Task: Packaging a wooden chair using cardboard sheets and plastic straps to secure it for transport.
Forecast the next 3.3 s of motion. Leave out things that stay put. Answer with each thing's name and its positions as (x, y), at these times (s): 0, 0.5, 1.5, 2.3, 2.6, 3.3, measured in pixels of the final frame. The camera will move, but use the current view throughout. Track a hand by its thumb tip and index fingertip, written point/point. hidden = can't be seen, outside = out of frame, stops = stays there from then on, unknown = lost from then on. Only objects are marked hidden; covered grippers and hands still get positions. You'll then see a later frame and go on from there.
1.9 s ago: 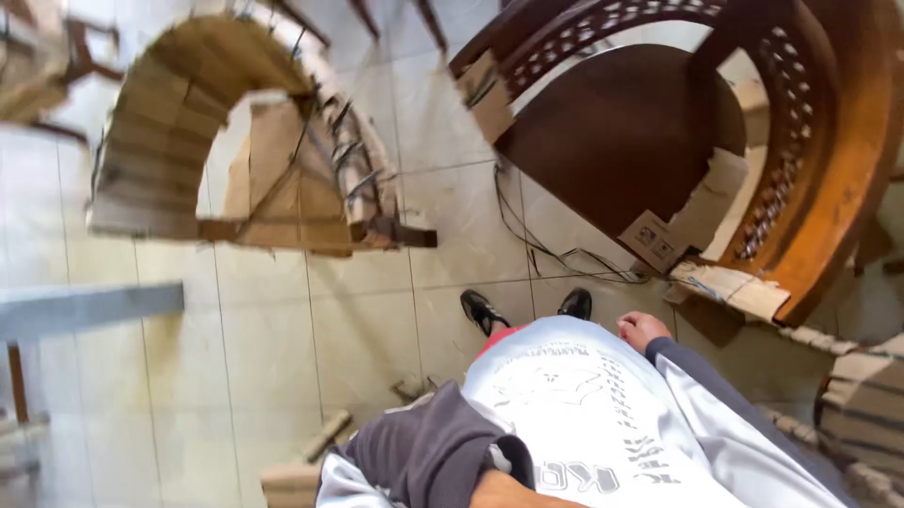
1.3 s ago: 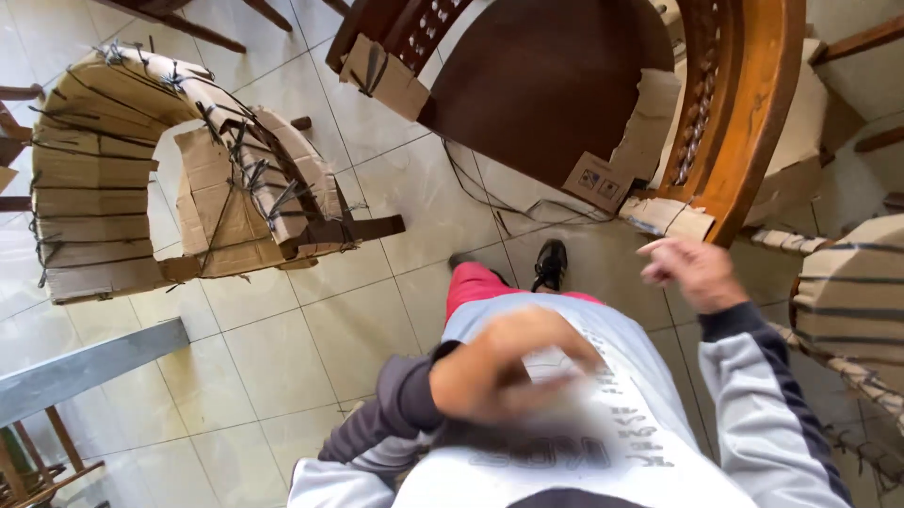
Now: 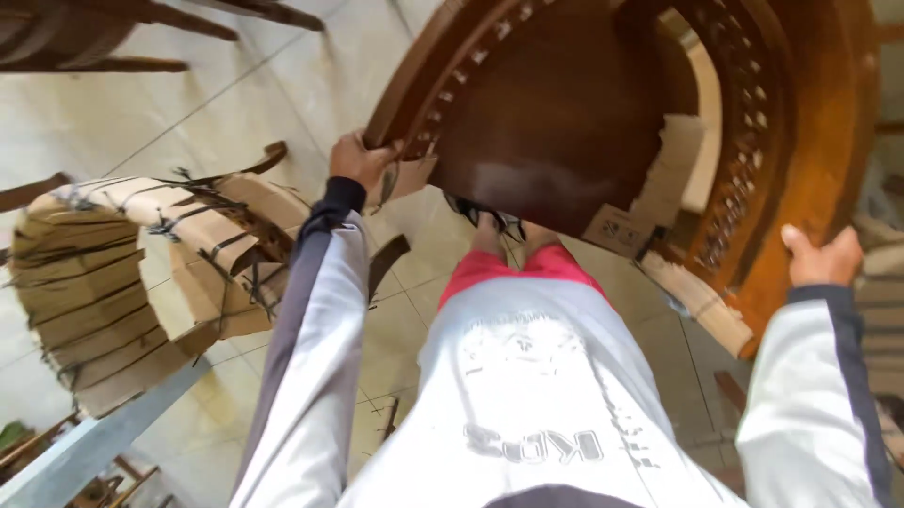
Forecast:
carved wooden armchair: (593, 120) (586, 145) (516, 241) (537, 219) (537, 219) (538, 209)
left hand: (397, 147)/(383, 139) (386, 145)/(373, 138) (343, 314)/(325, 301) (402, 426)/(392, 418) (481, 384)/(469, 377) (677, 333)/(666, 301)
right hand: (793, 229)/(825, 235) (792, 229)/(817, 223) (704, 301)/(749, 282) (571, 445)/(570, 435) (599, 402)/(598, 391) (636, 355)/(632, 351)

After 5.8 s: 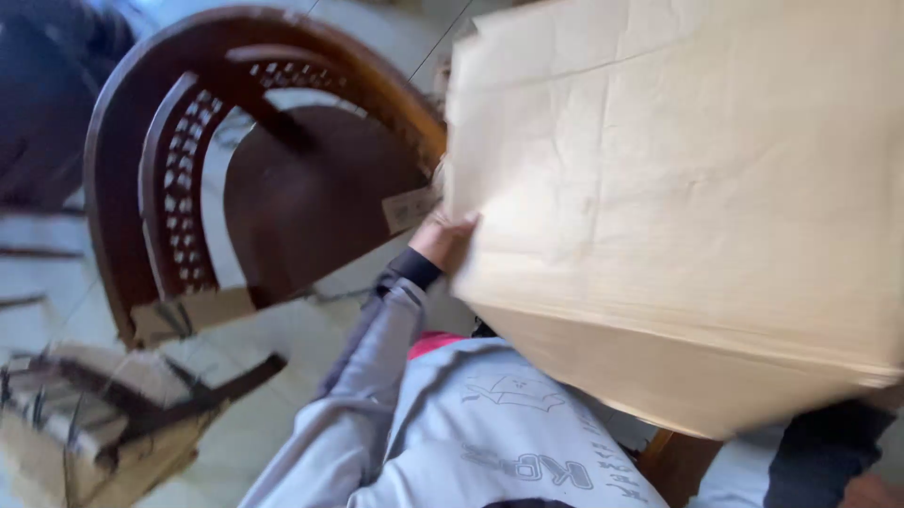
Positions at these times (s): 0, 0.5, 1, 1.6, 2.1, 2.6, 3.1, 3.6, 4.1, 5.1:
carved wooden armchair: (275, 176) (275, 176) (275, 176) (275, 176) (275, 176) (347, 86) (326, 85) (313, 76) (298, 83) (330, 229)
large plain cardboard sheet: (678, 212) (421, 259) (416, 217) (361, 220) (394, 216) (455, 171) (440, 159) (422, 131) (426, 139) (466, 178)
left hand: (476, 219)/(469, 208) (290, 231)/(290, 217) (269, 185)/(266, 180) (319, 221)/(324, 216) (309, 228)/(303, 221) (248, 203)/(192, 178) (232, 188)/(181, 162) (226, 179)/(179, 162) (230, 179)/(171, 163) (363, 251)/(358, 255)

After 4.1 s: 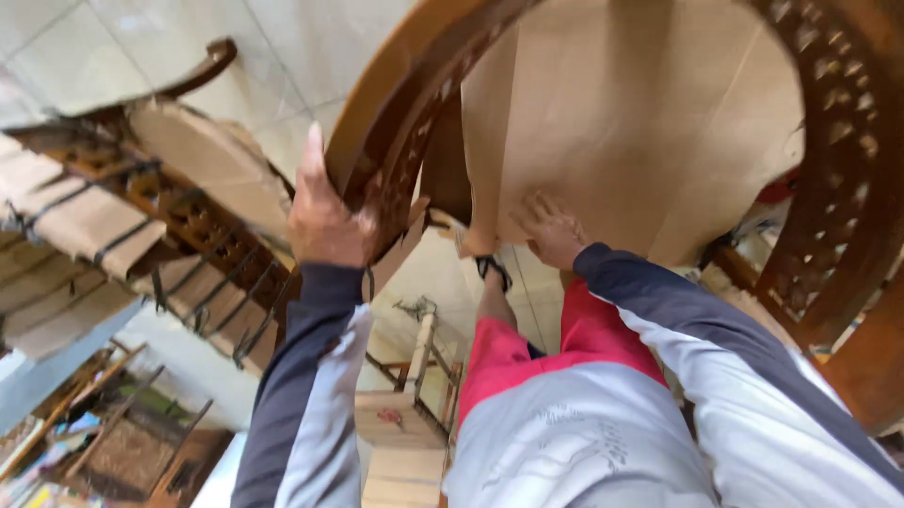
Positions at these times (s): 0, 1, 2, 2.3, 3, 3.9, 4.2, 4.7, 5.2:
carved wooden armchair: (607, 127) (441, 206) (542, 188) (542, 188) (542, 188) (689, 270) (729, 275) (705, 389) (705, 389)
large plain cardboard sheet: (621, 134) (617, 200) (596, 142) stops
dark plastic strap: hidden hidden (744, 363) (744, 363) (744, 363) (728, 181) (758, 171) outside (798, 231)
left hand: (389, 182)/(309, 136) (468, 253)/(459, 253) (444, 236)/(444, 234) (435, 227)/(437, 220) (599, 315)/(601, 285) outside outside outside (818, 163)/(794, 167)
right hand: (533, 237)/(512, 211) (537, 230)/(512, 196) (648, 291)/(696, 284) (637, 304)/(678, 282) (769, 452)/(782, 441) (685, 244)/(673, 246) (715, 213)/(701, 221) (871, 184)/(865, 183) outside

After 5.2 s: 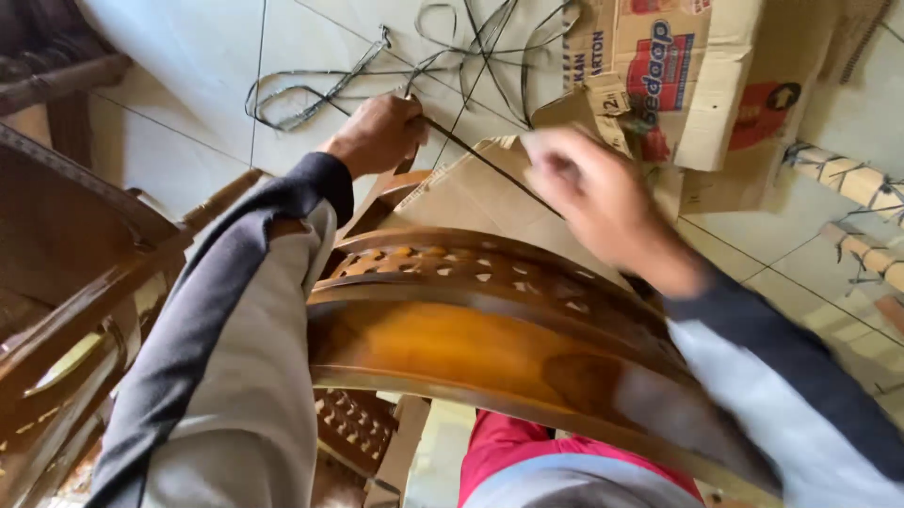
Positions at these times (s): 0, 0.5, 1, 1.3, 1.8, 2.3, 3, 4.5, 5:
carved wooden armchair: (494, 317) (494, 317) (494, 317) (494, 317) (494, 317) (307, 392) (368, 343) hidden hidden
large plain cardboard sheet: (487, 205) (487, 205) (500, 218) (495, 248) (472, 232) (249, 401) stops
dark plastic strap: (473, 152) (495, 165) (469, 144) (448, 213) (416, 259) (413, 268) (423, 262) (448, 266) (425, 243)
left hand: (414, 121)/(414, 136) (429, 133)/(424, 142) (428, 136)/(428, 142) (398, 218)/(400, 222) (397, 274)/(395, 281) (418, 289)/(418, 295) (443, 263)/(459, 262) (470, 267)/(473, 269) (461, 268)/(468, 273)
right hand: (534, 176)/(526, 144) outside (550, 245)/(530, 190) (539, 235)/(537, 206) (537, 190)/(518, 178) (333, 406)/(297, 340) (349, 227)/(242, 154) unknown

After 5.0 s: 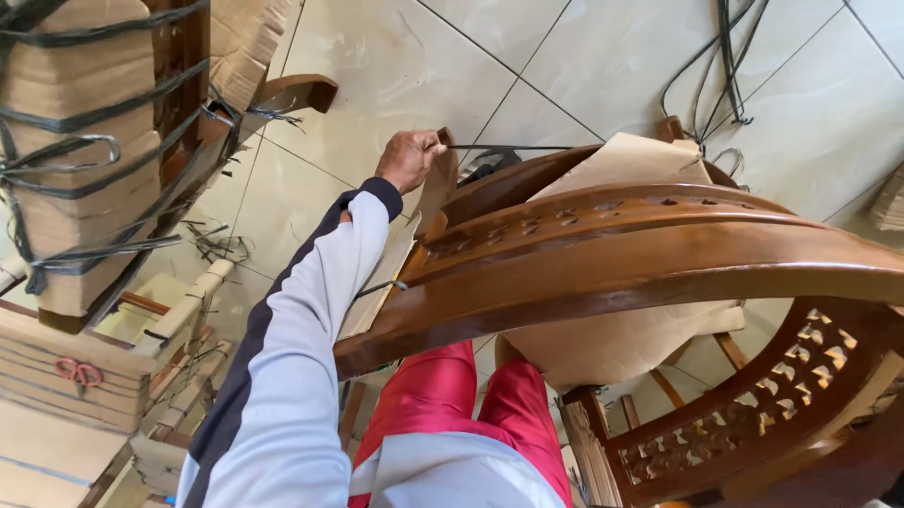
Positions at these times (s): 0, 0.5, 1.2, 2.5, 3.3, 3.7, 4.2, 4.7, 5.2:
carved wooden armchair: hidden (613, 279) (617, 325) (613, 287) (521, 207) stops
large plain cardboard sheet: (621, 176) (621, 176) (621, 176) (621, 176) (621, 176) (621, 176) (621, 176) (532, 304) (517, 302)
dark plastic strap: (508, 147) (498, 156) (506, 171) (433, 220) (376, 177) (415, 225) (453, 264) (464, 304) (474, 295)
left hand: (443, 149)/(436, 158) (428, 163)/(426, 167) (423, 162)/(413, 175) (426, 243)/(429, 241) (386, 199)/(394, 201) (417, 222)/(427, 230) (447, 251)/(431, 261) (488, 320)/(510, 308) (516, 375)/(555, 361)

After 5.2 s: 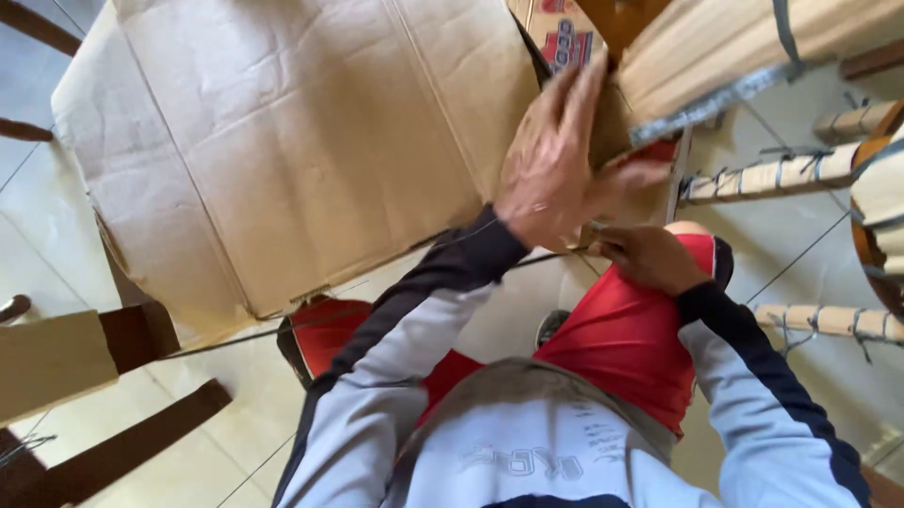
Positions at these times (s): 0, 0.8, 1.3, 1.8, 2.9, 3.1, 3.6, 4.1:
carved wooden armchair: (339, 162) (292, 151) (299, 150) (307, 140) (294, 122) (292, 113) (269, 133) (269, 133)
dark plastic strap: (544, 257) (516, 275) (527, 255) (566, 199) (625, 119) (638, 113) (657, 164) (641, 258)
left hand: (658, 174)/(595, 57) (624, 68)/(595, 15) (641, 75)/(613, 16) (639, 87)/(621, 12) (604, 114)/(573, 23) (614, 136)/(576, 21) (569, 223)/(535, 103) (482, 223)/(528, 175)
right hand: (598, 254)/(591, 236) (587, 266)/(596, 269) (610, 239)/(614, 250) (657, 176)/(656, 187) (702, 74)/(700, 86) (722, 77)/(705, 79) (760, 126)/(750, 135) (779, 240)/(770, 236)

